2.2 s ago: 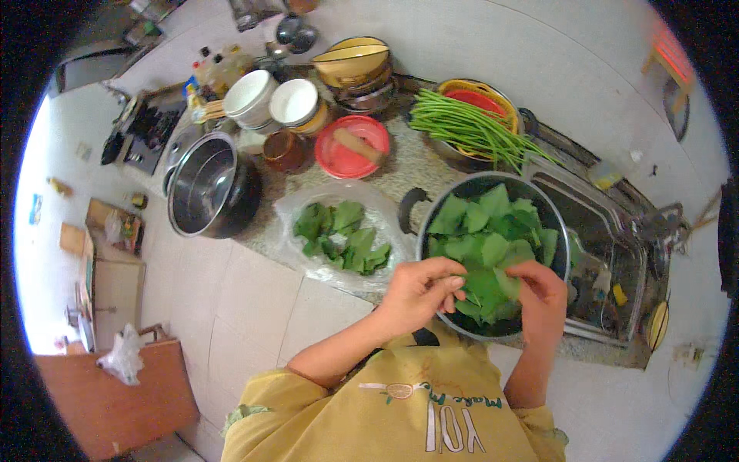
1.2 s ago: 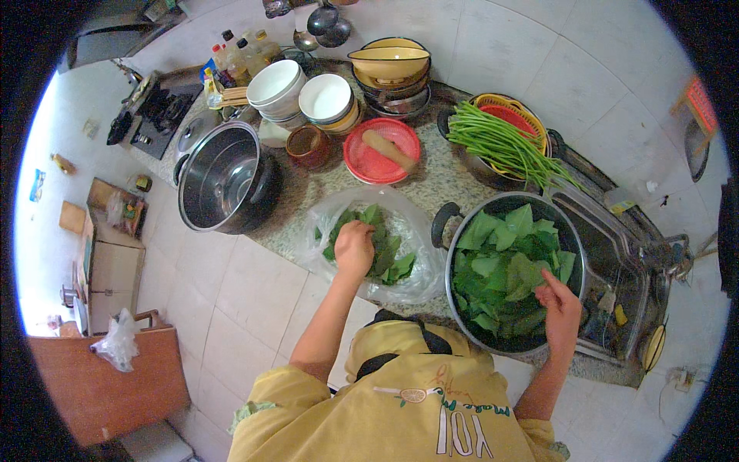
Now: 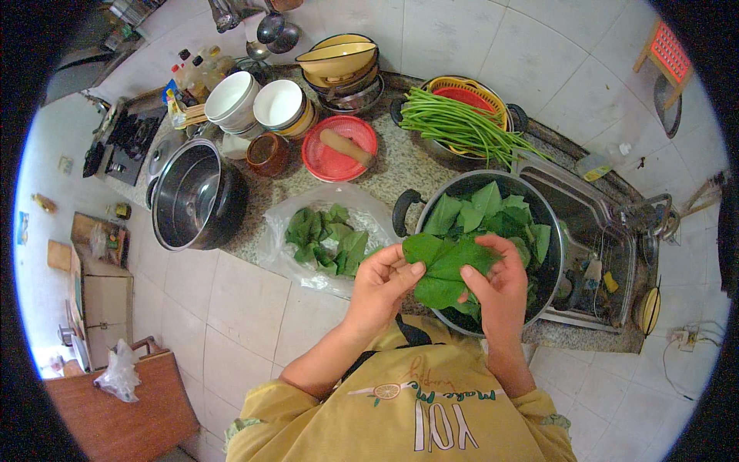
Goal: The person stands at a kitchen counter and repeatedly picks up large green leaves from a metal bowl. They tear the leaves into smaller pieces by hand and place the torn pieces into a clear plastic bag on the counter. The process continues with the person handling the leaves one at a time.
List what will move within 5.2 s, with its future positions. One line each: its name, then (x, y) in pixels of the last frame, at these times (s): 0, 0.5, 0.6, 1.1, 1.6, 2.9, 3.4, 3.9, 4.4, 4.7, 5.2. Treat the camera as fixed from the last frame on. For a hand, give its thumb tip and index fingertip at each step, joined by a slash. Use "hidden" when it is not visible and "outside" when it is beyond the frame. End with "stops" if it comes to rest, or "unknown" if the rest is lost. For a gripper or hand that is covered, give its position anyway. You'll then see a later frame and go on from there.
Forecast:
large bright green leaf: (447, 268) (437, 268) (437, 268) (447, 299) (454, 303) (467, 270) (471, 288) (489, 286) (488, 293) (465, 286) (464, 304)
left hand: (420, 266)/(427, 247) (411, 254)/(417, 236) (414, 256)/(417, 239) (440, 283)/(437, 259) (448, 291)/(447, 273) (428, 295)/(433, 299) (435, 310)/(439, 316) (446, 306)/(461, 296) (447, 302)/(454, 295) (444, 304)/(454, 301) (443, 294)/(450, 282)
right hand: (463, 269)/(479, 239) (451, 293)/(466, 254) (443, 296)/(457, 253) (448, 283)/(453, 253) (464, 273)/(462, 270) (592, 263)/(596, 253) (480, 300)/(480, 291) (495, 296)/(497, 295) (471, 304)/(486, 279) (462, 324)/(474, 299) (478, 314)/(480, 314)

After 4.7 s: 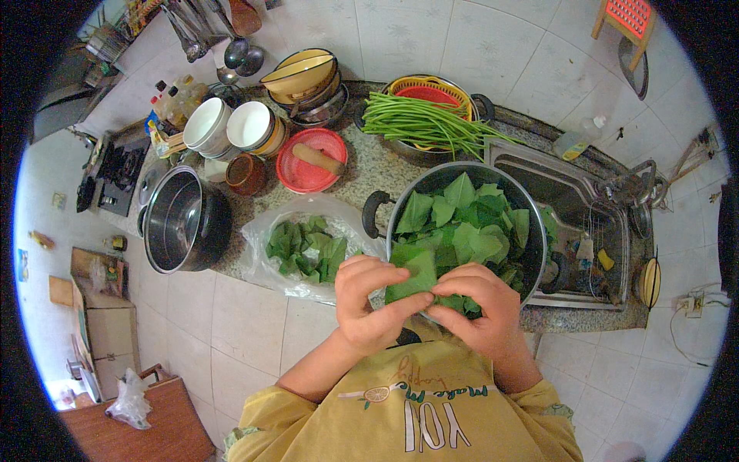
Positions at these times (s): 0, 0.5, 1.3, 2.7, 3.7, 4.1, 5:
large bright green leaf: (413, 275) (414, 292) (408, 256) (415, 278) (427, 278) (420, 285) hidden
left hand: (411, 298)/(416, 293) (407, 288)/(407, 274) (392, 268)/(405, 251) (412, 283)/(412, 271) (427, 289)/(435, 277) (435, 289)/(436, 283) (347, 242)/(349, 233)
right hand: (429, 316)/(436, 289) (444, 304)/(444, 303) (459, 317)/(460, 305) (445, 285)/(445, 270) (452, 286)/(442, 286) (530, 244)/(530, 234) (549, 242)/(549, 231)

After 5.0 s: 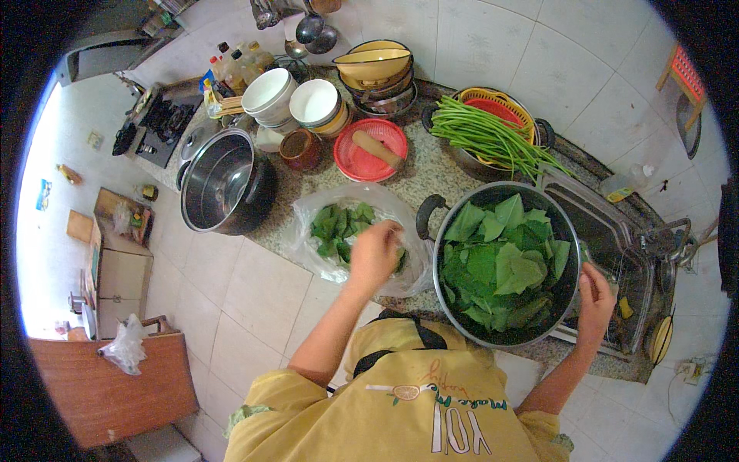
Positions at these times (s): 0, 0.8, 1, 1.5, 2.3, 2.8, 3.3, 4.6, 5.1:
dark olive-green leaf: (356, 219) (358, 217) (357, 222) (372, 238) (466, 283) (462, 288) (472, 301) (453, 284) (462, 283)
left hand: (395, 237)/(399, 230) (354, 235)/(355, 229) (348, 228)/(344, 222) (367, 236)/(367, 224) (460, 289)/(460, 254) (449, 279)/(453, 272) (450, 309)/(458, 308) (460, 286)/(467, 277) (468, 282)/(476, 274)
right hand: (584, 278)/(586, 267) (558, 279)/(558, 270) (552, 281)/(552, 272) (495, 285)/(491, 274) (486, 285)/(483, 267) (504, 282)/(505, 261) (493, 303)/(499, 294) (479, 304)/(478, 300) (497, 291)/(489, 287)

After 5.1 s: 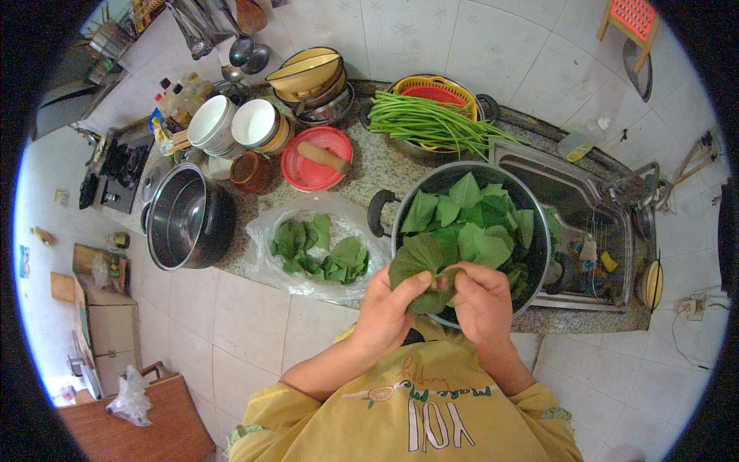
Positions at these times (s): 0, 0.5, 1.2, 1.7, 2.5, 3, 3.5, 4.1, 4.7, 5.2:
dark olive-green leaf: (423, 273) (419, 279) (414, 295) (419, 291) (427, 265) (445, 257) (427, 271) hidden hidden hidden
dark heart-shaped leaf: hidden hidden (347, 254) (347, 254) (347, 254) (347, 254) (345, 254) (359, 238) (422, 261) (430, 271)
left hand: (423, 272)/(430, 262) (430, 282)/(435, 279) (427, 300)/(435, 294) (435, 294)/(439, 288) (434, 275)/(437, 273) (440, 271)/(435, 243) (328, 260)/(334, 247) (339, 245)/(345, 242) (400, 272)/(405, 252) (404, 267)/(409, 258)
right hand: (457, 274)/(448, 271) (452, 278)/(446, 262) (490, 256)/(482, 256) (453, 299)/(451, 286) (583, 241)/(587, 226) (594, 246)/(595, 246) (588, 246)/(585, 238) (552, 240)/(548, 232) (437, 277)/(443, 264) (447, 270)/(445, 259)

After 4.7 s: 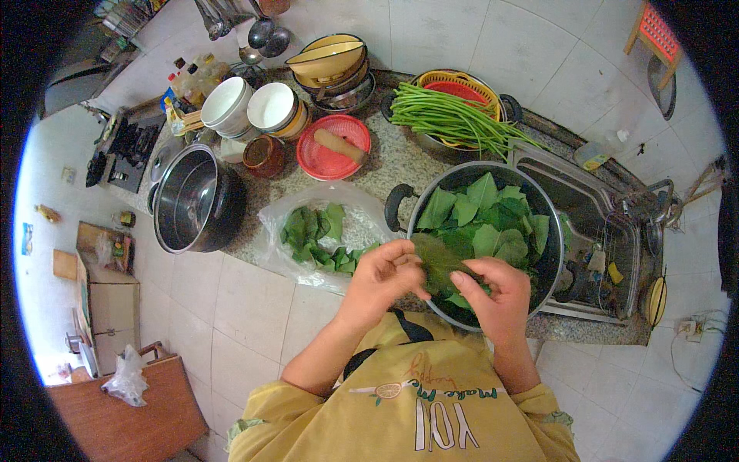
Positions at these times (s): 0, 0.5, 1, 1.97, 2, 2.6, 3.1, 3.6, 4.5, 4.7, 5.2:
dark heart-shaped leaf: (440, 261) (448, 271) (443, 264) (464, 273) (466, 270) (472, 271) (466, 277) (480, 261) stops
lobed bright green leaf: hidden hidden hidden hidden hidden (330, 221) (330, 221) (332, 219) (403, 243) (423, 264) (432, 280)
left hand: (418, 270)/(424, 251) (423, 265)/(428, 257) (415, 255)/(418, 247) (431, 271)/(431, 265) (431, 274)/(430, 266) (427, 294)/(434, 291) (443, 283)/(438, 276) (351, 244)/(346, 238) (386, 251)/(371, 245) (414, 271)/(394, 257) (406, 276)/(416, 255)
right hand: (455, 278)/(461, 265) (466, 272)/(464, 260) (455, 298)/(457, 253) (482, 279)/(475, 276) (482, 282)/(474, 280) (490, 287)/(488, 282) (480, 268)/(493, 269) (513, 258)/(526, 229) (459, 263)/(455, 249) (446, 267)/(447, 254) (458, 275)/(450, 269)

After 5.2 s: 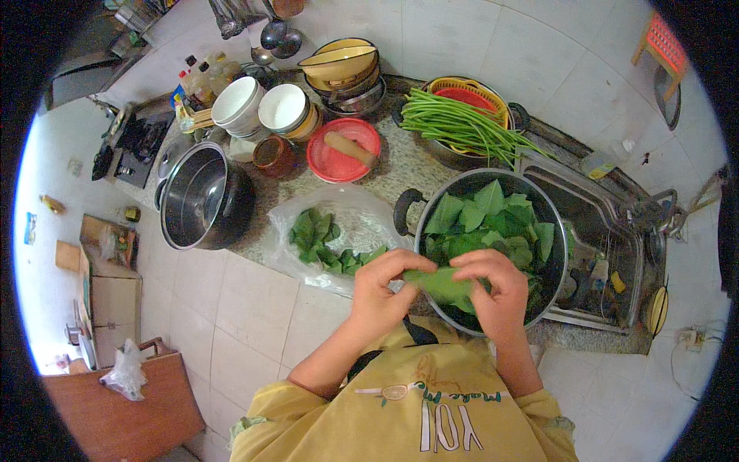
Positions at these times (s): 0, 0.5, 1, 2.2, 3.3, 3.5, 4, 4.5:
lobed bright green leaf: (441, 284) (442, 288) (454, 297) (467, 283) (513, 242) (513, 242) hidden hidden
small green leaf: hidden hidden hidden hidden (310, 225) (319, 224) (401, 239) (443, 252)
left hand: (414, 280)/(425, 259) (421, 288)/(425, 280) (448, 283)/(443, 279) (445, 282)/(446, 274) (357, 235)/(356, 230) (329, 231)/(324, 222) (403, 245)/(405, 234) (439, 257)/(438, 244)
right hand: (465, 280)/(458, 273) (473, 296)/(465, 294) (464, 300)/(459, 299) (479, 278)/(472, 262) (558, 251)/(564, 235) (553, 256)/(556, 241) (467, 267)/(476, 239) (463, 263)/(462, 251)

